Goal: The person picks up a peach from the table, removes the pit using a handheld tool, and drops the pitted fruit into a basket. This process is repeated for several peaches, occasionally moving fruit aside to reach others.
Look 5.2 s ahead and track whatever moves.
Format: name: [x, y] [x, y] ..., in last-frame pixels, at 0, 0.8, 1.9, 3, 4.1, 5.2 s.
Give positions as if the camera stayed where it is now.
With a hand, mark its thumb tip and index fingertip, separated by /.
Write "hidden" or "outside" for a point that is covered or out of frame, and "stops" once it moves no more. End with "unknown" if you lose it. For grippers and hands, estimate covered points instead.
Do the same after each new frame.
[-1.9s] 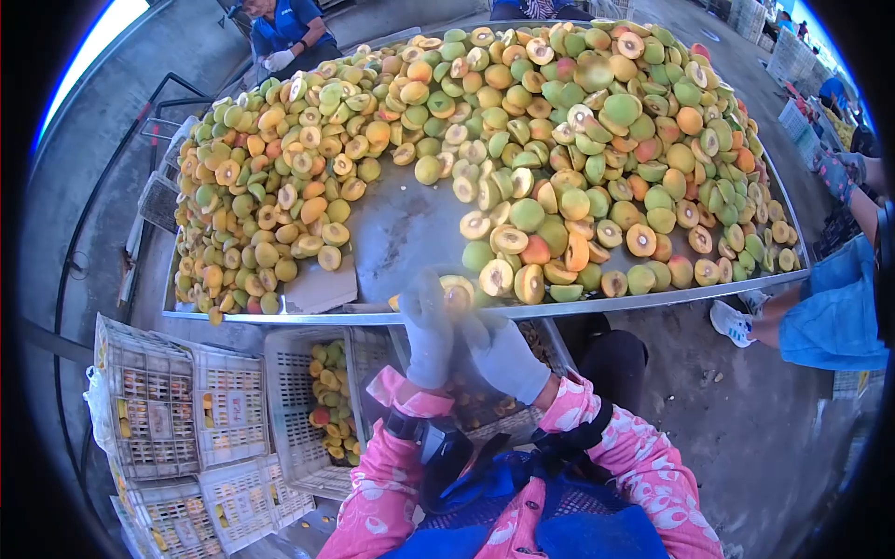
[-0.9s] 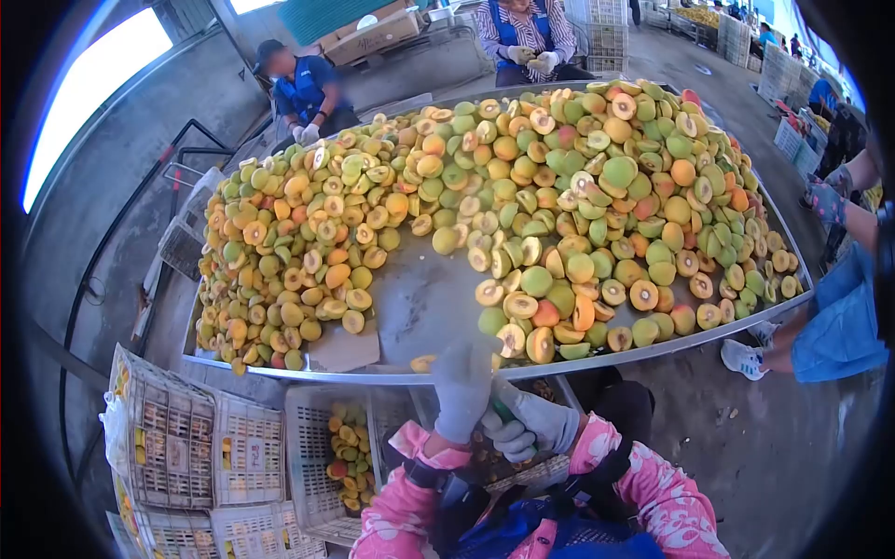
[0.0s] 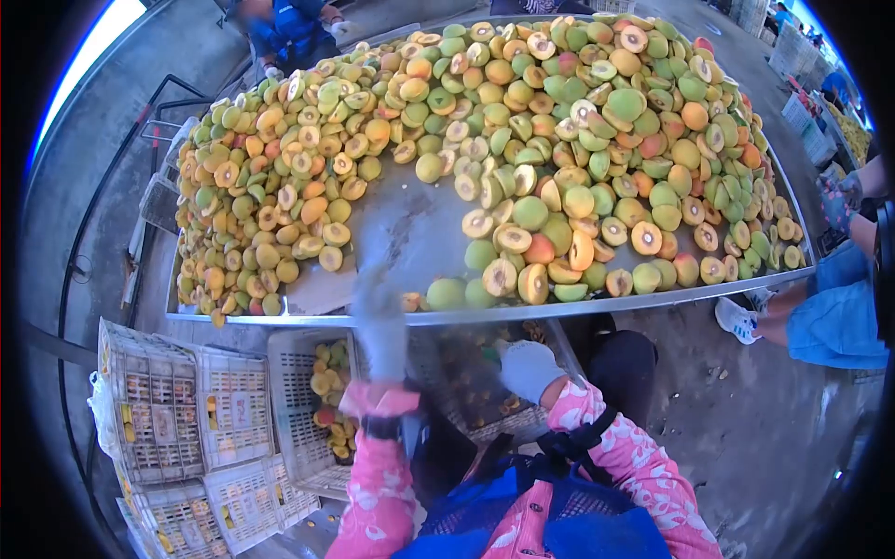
green-handled pitting tool: [491, 354] [465, 294] [473, 347] [491, 369] [494, 347] [489, 382]
yellow peach half: [477, 224] [450, 279] [454, 298] [308, 364] hidden hidden
yellow-orange peach half: [513, 239] [513, 239] [513, 239] [513, 239] [465, 317] [489, 336]
left hand: [392, 281]/[378, 264] [456, 272]/[455, 254] [455, 289]/[463, 280] [325, 340]/[320, 332] [472, 311]/[474, 300] [478, 322]/[494, 322]
right hand: [489, 360]/[501, 351] [466, 294]/[463, 329] [462, 316]/[464, 365] [477, 371]/[495, 368] [496, 361]/[504, 381] [499, 354]/[495, 411]

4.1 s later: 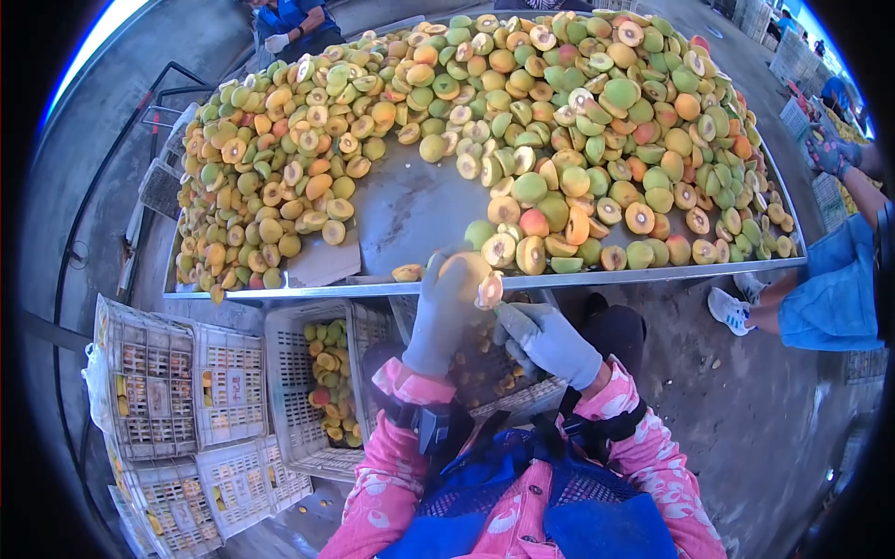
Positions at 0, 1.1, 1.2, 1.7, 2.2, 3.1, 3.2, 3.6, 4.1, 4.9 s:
green-handled pitting tool: [495, 303] [490, 336] [485, 337] [481, 334] [554, 255] [547, 200] [515, 217] [472, 263] [464, 276] [477, 293]
yellow-orange peach half: [468, 274] [491, 291] [482, 294] [414, 303] hidden hidden hidden hidden hidden hidden
yellow-green peach half: [503, 211] [503, 211] [503, 211] [503, 211] [503, 211] [454, 220] [459, 228] [456, 255] [456, 263] [463, 277]
left hand: [475, 269]/[476, 261] [481, 278]/[496, 280] [467, 278]/[490, 282] [395, 288]/[411, 283] [507, 243]/[499, 207] [432, 202]/[452, 198] [457, 216]/[460, 205] [458, 246]/[456, 231] [456, 256]/[456, 241] [451, 245]/[471, 257]
right hand: [498, 315]/[504, 338] [500, 310]/[496, 365] [497, 312]/[491, 366] [482, 350]/[491, 349] [546, 265]/[556, 254] [543, 208]/[550, 202] [515, 229]/[522, 221] [477, 274]/[477, 272] [466, 287]/[472, 283] [468, 297]/[473, 300]

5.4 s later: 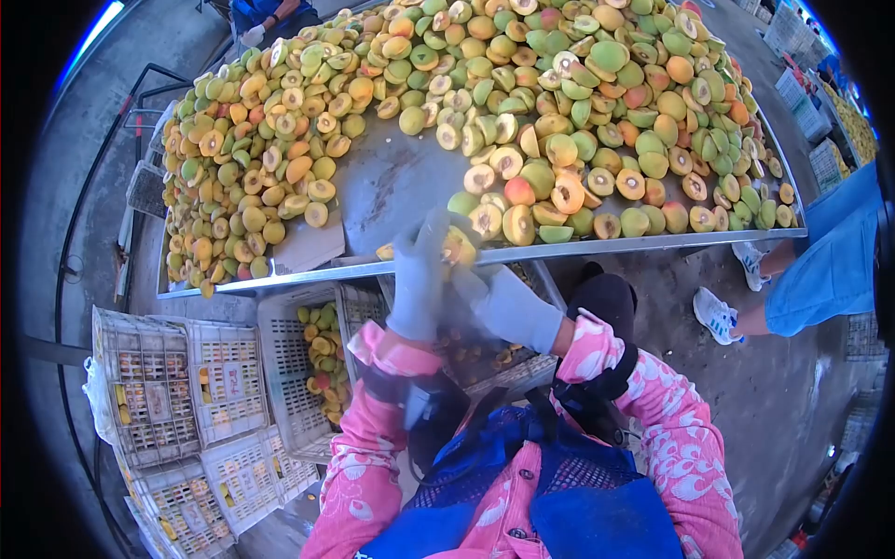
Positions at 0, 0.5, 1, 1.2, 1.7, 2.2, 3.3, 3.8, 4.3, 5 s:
green-handled pitting tool: [460, 271] [474, 286] [480, 330] [461, 345] [510, 247] [468, 245] [488, 290] [476, 303] [550, 260] [516, 220]
yellow-green peach half: [456, 247] [471, 236] [300, 324] hidden hidden hidden hidden hidden hidden hidden
orange peach half: [480, 177] [480, 177] [480, 177] [480, 177] [480, 175] [450, 220] [481, 241] [377, 292] hidden hidden
yellow-orange peach half: [505, 162] [505, 162] [505, 162] [505, 162] [505, 162] [505, 162] [505, 162] [505, 162] [499, 178] [486, 211]
left hand: [442, 221]/[459, 225] [452, 202]/[473, 215] [318, 290]/[306, 280] [447, 277]/[427, 242] [487, 176]/[470, 163] [455, 210]/[438, 201] [468, 226]/[481, 221] [360, 270]/[363, 267] [506, 163]/[503, 138] [474, 209]/[477, 198]
right hand: [455, 277]/[455, 302] [471, 255]/[475, 313] [475, 304]/[479, 349] [460, 317]/[465, 360] [509, 253]/[508, 277] [467, 256]/[467, 251] [488, 257]/[488, 315] [484, 306]/[494, 332] [541, 269]/[543, 262] [504, 222]/[494, 226]

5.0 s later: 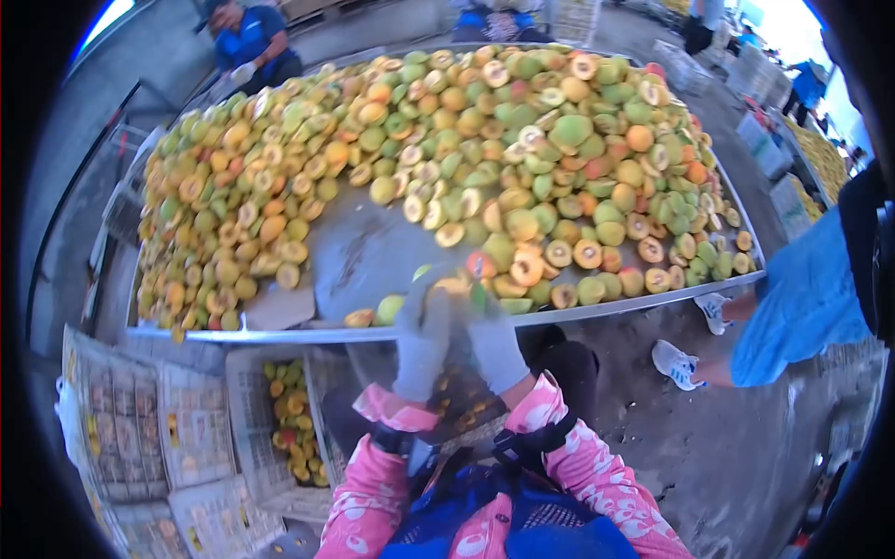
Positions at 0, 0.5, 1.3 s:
green-handled pitting tool: [478, 296] [410, 338] [431, 355]
yellow-orange peach half: [450, 289] [390, 321] [421, 306]
left hand: [439, 288]/[443, 277] [387, 311]/[383, 300] [403, 281]/[419, 288]
right hand: [467, 298]/[458, 301] [409, 352]/[412, 342] [426, 328]/[427, 369]

